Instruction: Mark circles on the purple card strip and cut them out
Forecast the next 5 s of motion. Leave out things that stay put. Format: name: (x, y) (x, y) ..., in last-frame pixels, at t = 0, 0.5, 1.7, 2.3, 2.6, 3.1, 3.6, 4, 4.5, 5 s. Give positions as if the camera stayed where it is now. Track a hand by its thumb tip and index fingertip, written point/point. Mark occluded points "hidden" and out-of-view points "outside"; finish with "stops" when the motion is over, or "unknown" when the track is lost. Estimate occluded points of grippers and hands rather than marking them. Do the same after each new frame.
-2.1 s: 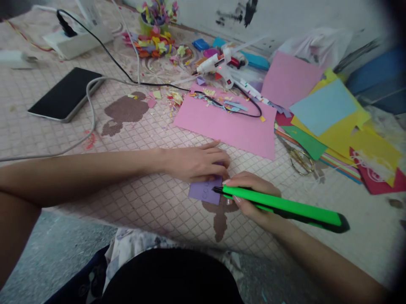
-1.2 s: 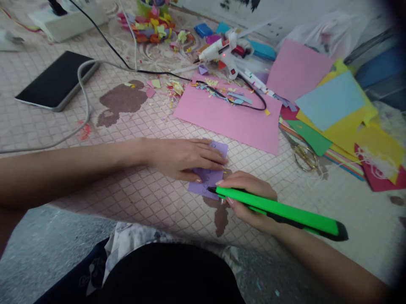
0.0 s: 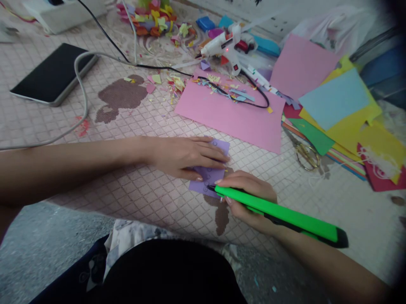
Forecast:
purple card strip: (210, 169) (210, 169) (209, 167) (205, 164) (202, 163) stops
green and black utility knife: (278, 214) (277, 215) (293, 213) (289, 208) (287, 206) (278, 209) (274, 206) (273, 206) (271, 205) (273, 202)
left hand: (203, 182)/(228, 177) (203, 182)/(229, 177) (217, 155)/(222, 144) (204, 140)/(210, 131) (205, 140)/(215, 133) (202, 182)/(229, 173) (201, 180)/(228, 178) stops
right hand: (227, 195)/(216, 188) (226, 195)/(216, 189) (237, 194)/(229, 183) (234, 191)/(227, 181) (233, 191)/(224, 181) (227, 192)/(218, 185) stops

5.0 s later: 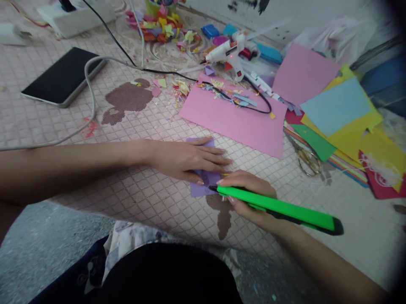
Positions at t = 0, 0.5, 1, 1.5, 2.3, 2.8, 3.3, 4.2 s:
green and black utility knife: (277, 208) (277, 210) (279, 210) (278, 211) (279, 210) (279, 212) (278, 220) (289, 215)
left hand: (204, 184)/(232, 183) (204, 184)/(231, 181) (205, 185)/(231, 178) (205, 184)/(231, 177) (205, 184)/(230, 177) (206, 184)/(232, 179) (205, 184)/(231, 177) (205, 183)/(223, 176)

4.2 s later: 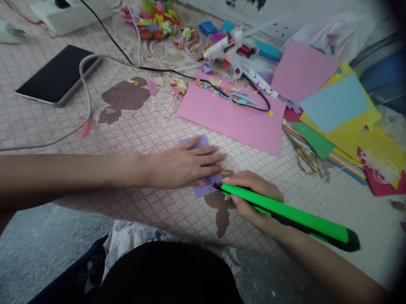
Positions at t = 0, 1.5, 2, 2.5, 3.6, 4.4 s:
green and black utility knife: (286, 213) (284, 213) (283, 214) (280, 216) (284, 199) (282, 199)

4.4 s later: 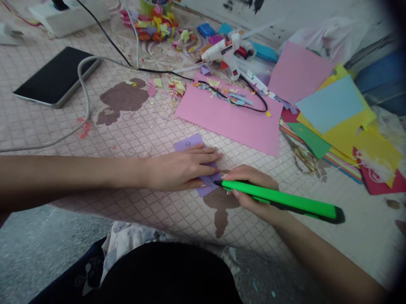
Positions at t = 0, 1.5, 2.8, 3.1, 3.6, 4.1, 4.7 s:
green and black utility knife: (279, 198) (284, 206) (288, 198) (284, 199) (286, 200) (284, 198) (283, 198)
left hand: (206, 183)/(221, 175) (207, 185)/(219, 174) (206, 185)/(214, 170) (207, 184)/(219, 168) (208, 195)/(217, 170) (208, 188)/(223, 173) (209, 188)/(223, 174)
right hand: (233, 188)/(224, 182) (234, 187)/(226, 182) (238, 185)/(231, 177) (236, 187)/(228, 178) stops

